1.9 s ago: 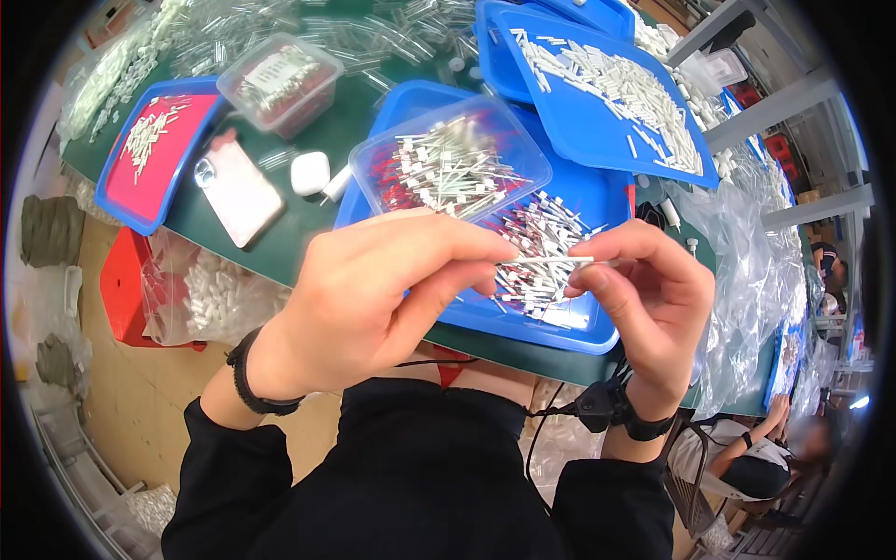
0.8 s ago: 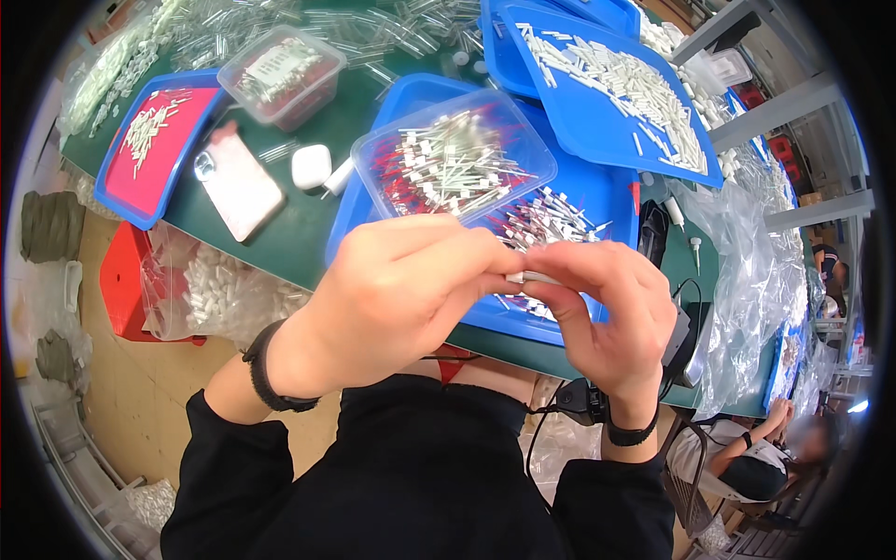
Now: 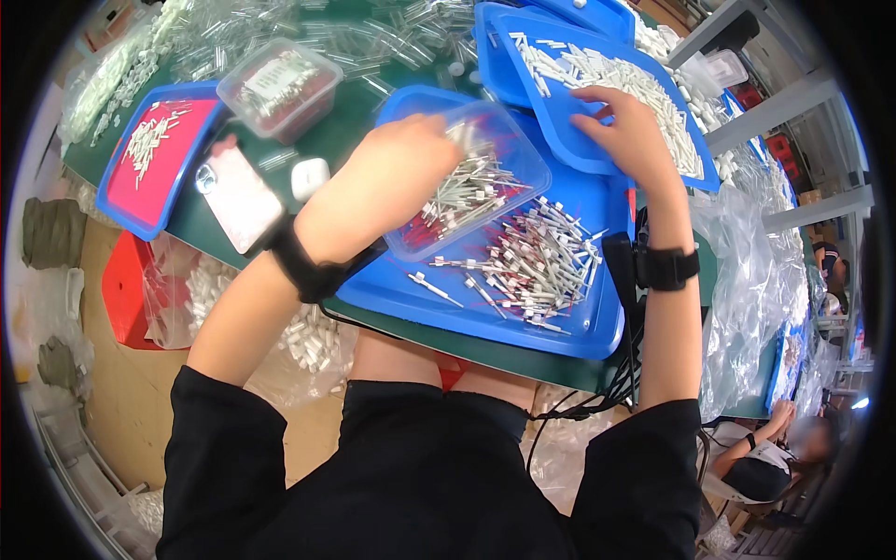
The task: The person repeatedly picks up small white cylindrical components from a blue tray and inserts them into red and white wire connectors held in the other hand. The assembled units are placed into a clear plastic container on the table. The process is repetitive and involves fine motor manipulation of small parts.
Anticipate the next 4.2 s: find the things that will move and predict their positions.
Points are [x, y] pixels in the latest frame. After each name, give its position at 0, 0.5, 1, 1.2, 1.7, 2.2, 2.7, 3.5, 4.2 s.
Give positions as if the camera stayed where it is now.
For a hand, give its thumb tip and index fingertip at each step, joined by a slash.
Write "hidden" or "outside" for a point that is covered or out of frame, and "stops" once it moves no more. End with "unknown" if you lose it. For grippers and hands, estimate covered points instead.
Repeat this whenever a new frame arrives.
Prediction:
red and white wire connector: hidden [429, 164] [503, 240] [522, 264] [521, 279] [521, 285] [530, 300] [530, 308] [520, 319]
small white tube: hidden hidden [606, 234] [598, 262] [591, 285] [583, 292] [567, 303] [540, 309] hidden
left hand: [426, 167]/[443, 163] [439, 175]/[441, 169] [461, 255]/[480, 227] [466, 269]/[488, 248] [469, 280]/[496, 267] [473, 286]/[499, 271] [500, 301]/[506, 281] [500, 305]/[506, 294] [480, 310]/[493, 300]
right hand: [580, 113]/[577, 92] [542, 85]/[551, 85] [633, 211]/[597, 246] [606, 260]/[591, 254] [596, 283]/[592, 275] [580, 295]/[584, 284] [540, 301]/[550, 289] [528, 312]/[540, 298] [527, 320]/[533, 307]

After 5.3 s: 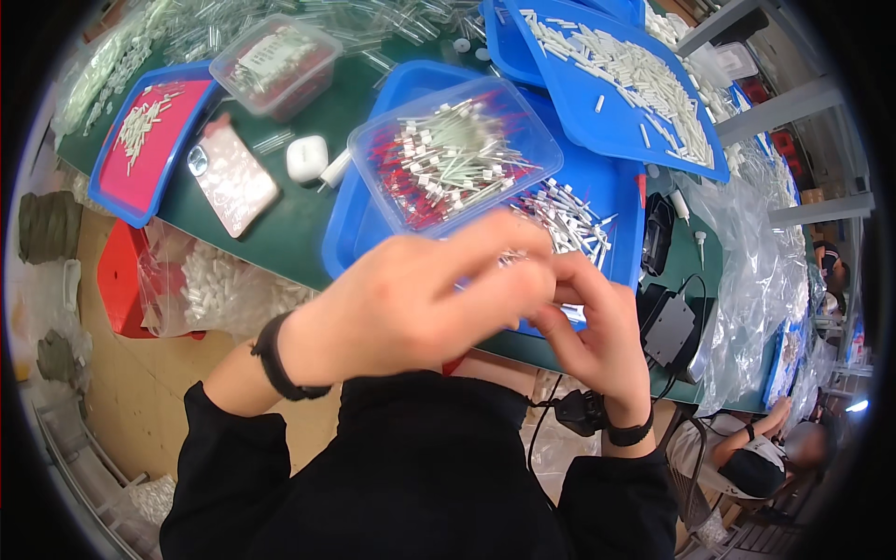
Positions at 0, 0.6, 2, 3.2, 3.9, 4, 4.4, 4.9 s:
red and white wire connector: hidden hidden [528, 238] [531, 274] [562, 236] hidden hidden hidden
small white tube: hidden hidden [575, 241] [548, 276] [579, 237] hidden hidden hidden
small white tube: hidden hidden hidden hidden hidden hidden [596, 73] [696, 133]
left hand: [506, 306]/[519, 282] [431, 180]/[435, 174] [481, 248]/[506, 223] [491, 255]/[515, 254] [435, 181]/[442, 155] [440, 164]/[439, 144] [461, 155]/[458, 149] [470, 129]/[469, 120]
right hand: [520, 306]/[527, 281] [585, 98]/[600, 100] [577, 243]/[589, 232] [539, 274]/[553, 261] [564, 241]/[576, 227] [596, 183]/[612, 179] [573, 77]/[574, 68] [653, 127]/[649, 106]

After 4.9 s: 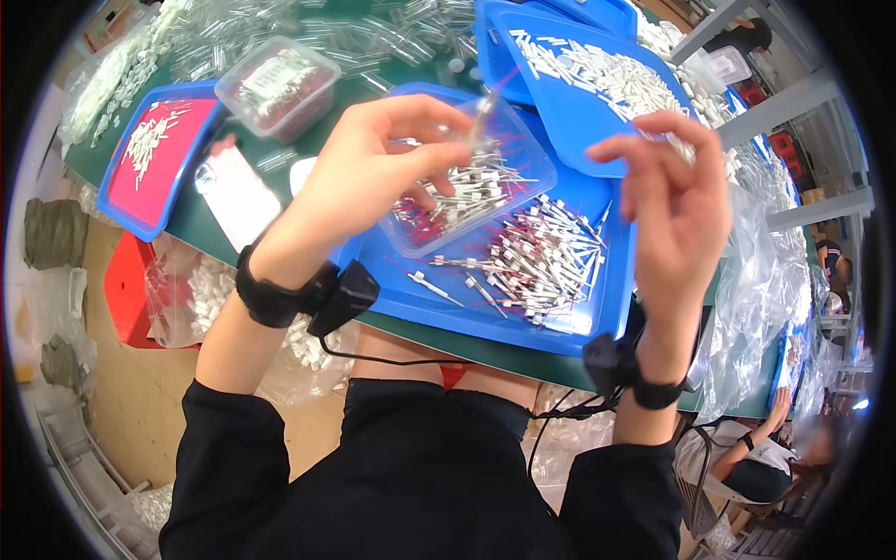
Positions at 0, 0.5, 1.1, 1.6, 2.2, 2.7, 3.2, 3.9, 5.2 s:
red and white wire connector: [480, 115] [494, 183] [508, 239] [521, 278] [515, 298] hidden hidden hidden hidden
small white tube: [680, 146] [552, 246] [549, 252] [542, 281] [528, 299] hidden hidden hidden hidden
red and white wire connector: hidden hidden hidden hidden hidden hidden [466, 128] [534, 283] [512, 303]
small white tube: hidden hidden hidden hidden hidden hidden hidden [590, 291] [526, 305]
left hand: [465, 151]/[464, 142] [509, 220]/[509, 200] [514, 255]/[517, 225] [484, 272]/[501, 274] [479, 287]/[500, 288] [441, 180]/[446, 159] [434, 152]/[461, 133] [477, 281]/[506, 264] [492, 307]/[500, 292]
right hand: [638, 143]/[634, 122] [558, 264]/[559, 239] [559, 261]/[562, 246] [538, 279]/[550, 264] [521, 298]/[528, 268] [620, 147]/[627, 143] [573, 90]/[571, 73] [591, 311]/[578, 274] [517, 311]/[516, 270]

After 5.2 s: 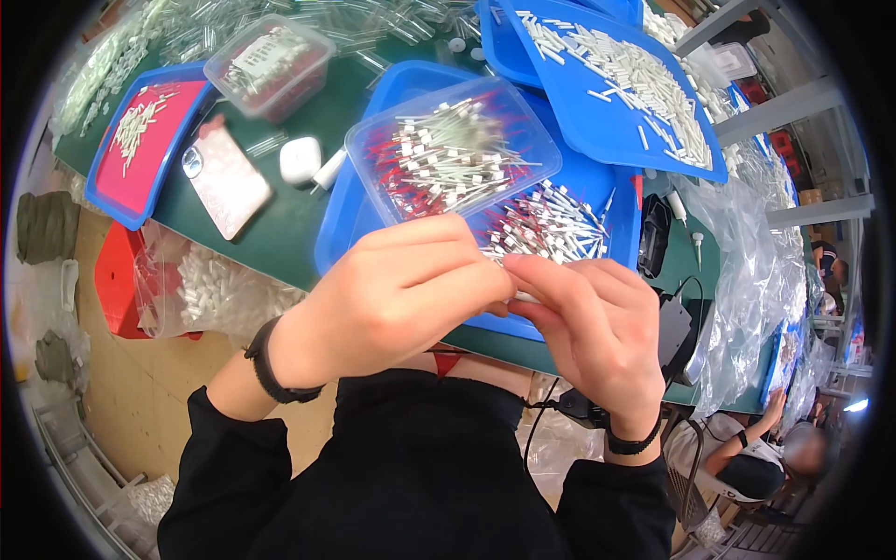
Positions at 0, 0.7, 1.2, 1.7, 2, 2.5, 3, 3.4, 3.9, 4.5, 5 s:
red and white wire connector: hidden hidden [443, 138] [483, 173] [476, 194] [518, 243] [524, 275] [557, 240] hidden hidden hidden
small white tube: hidden [590, 99] [648, 111] [555, 257] [553, 256] [559, 255] [542, 279] [574, 246] hidden hidden hidden
red and white wire connector: hidden hidden hidden hidden hidden hidden hidden hidden hidden [429, 150] [468, 252]
small white tube: hidden hidden hidden hidden hidden hidden hidden hidden [598, 75] [620, 148] [557, 288]
left hand: [491, 299]/[500, 284] [435, 186]/[435, 179] [427, 147]/[444, 125] [483, 176]/[490, 152] [479, 201]/[482, 170] [494, 249]/[507, 230] [493, 267]/[510, 265] [453, 243]/[490, 164] [484, 162]/[478, 150] [447, 155]/[437, 142] [504, 270]/[475, 241]
right hand: [517, 302]/[518, 260] [595, 99]/[595, 93] [649, 131]/[645, 111] [545, 276]/[542, 248] [550, 277]/[540, 245] [564, 268]/[568, 250] [539, 279]/[546, 262] [563, 257]/[582, 243] [601, 85]/[601, 76] [623, 175]/[612, 138] [548, 302]/[554, 270]

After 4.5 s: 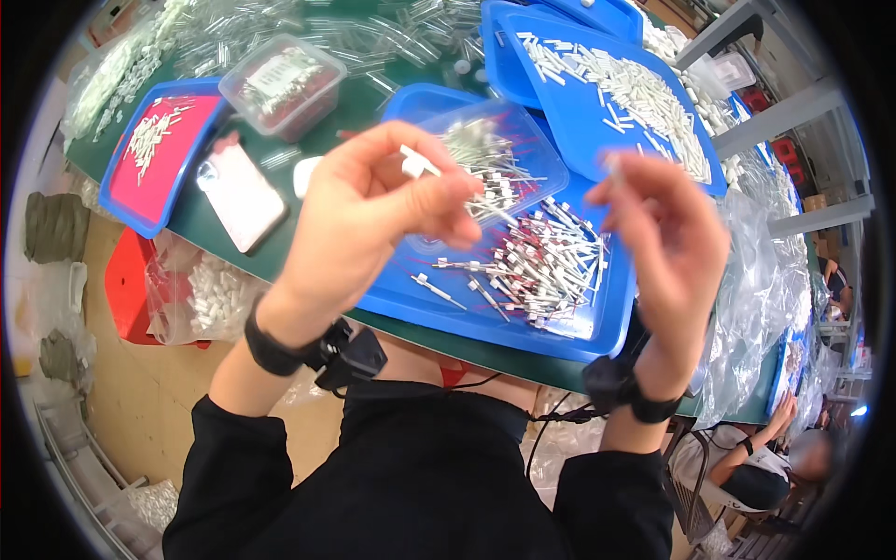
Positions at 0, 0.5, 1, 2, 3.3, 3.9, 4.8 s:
red and white wire connector: [437, 174] [472, 269] [515, 296] hidden hidden hidden hidden
small white tube: [615, 169] [556, 302] [541, 296] hidden hidden hidden hidden
red and white wire connector: hidden hidden hidden hidden [552, 271] [548, 252] [515, 295]
small white tube: hidden hidden hidden hidden [563, 279] [594, 262] [530, 295]
left hand: [454, 178]/[444, 166] [505, 285]/[479, 259] [488, 286]/[507, 276] [471, 203]/[474, 197] [511, 279]/[526, 244] [513, 262]/[532, 237] [489, 284]/[497, 278]
right hand: [618, 194]/[608, 159] [548, 315]/[553, 285] [547, 291]/[550, 276] [631, 121]/[639, 117] [569, 291]/[576, 268] [573, 262]/[579, 245] [523, 297]/[536, 284]

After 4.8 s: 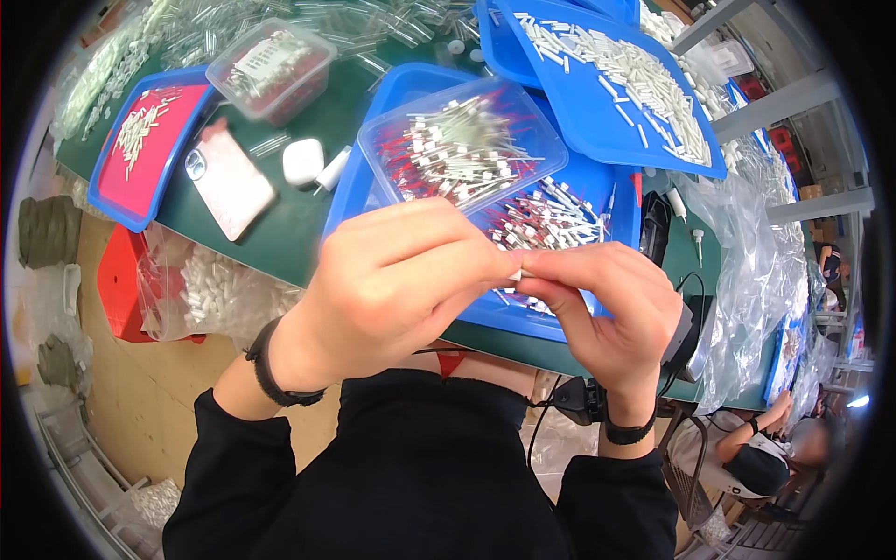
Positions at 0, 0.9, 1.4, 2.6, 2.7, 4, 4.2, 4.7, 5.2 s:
red and white wire connector: hidden hidden [468, 115] [458, 240] [456, 242] [491, 278] [548, 232] hidden hidden
small white tube: hidden hidden hidden [559, 279] [556, 277] [512, 276] [563, 237] hidden hidden
left hand: [487, 265]/[497, 258] [478, 180]/[472, 172] [471, 141]/[479, 114] [485, 261]/[479, 212] [484, 261]/[475, 214] [468, 268]/[489, 258] [462, 213]/[489, 179] [471, 175]/[469, 166] [463, 184]/[460, 174]
right hand: [524, 279]/[537, 264] [608, 103]/[611, 97] [587, 92]/[602, 96] [555, 294]/[562, 268] [554, 290]/[561, 266] [504, 281]/[513, 264] [554, 243]/[565, 230] [602, 82]/[609, 79] [620, 65]/[621, 58]

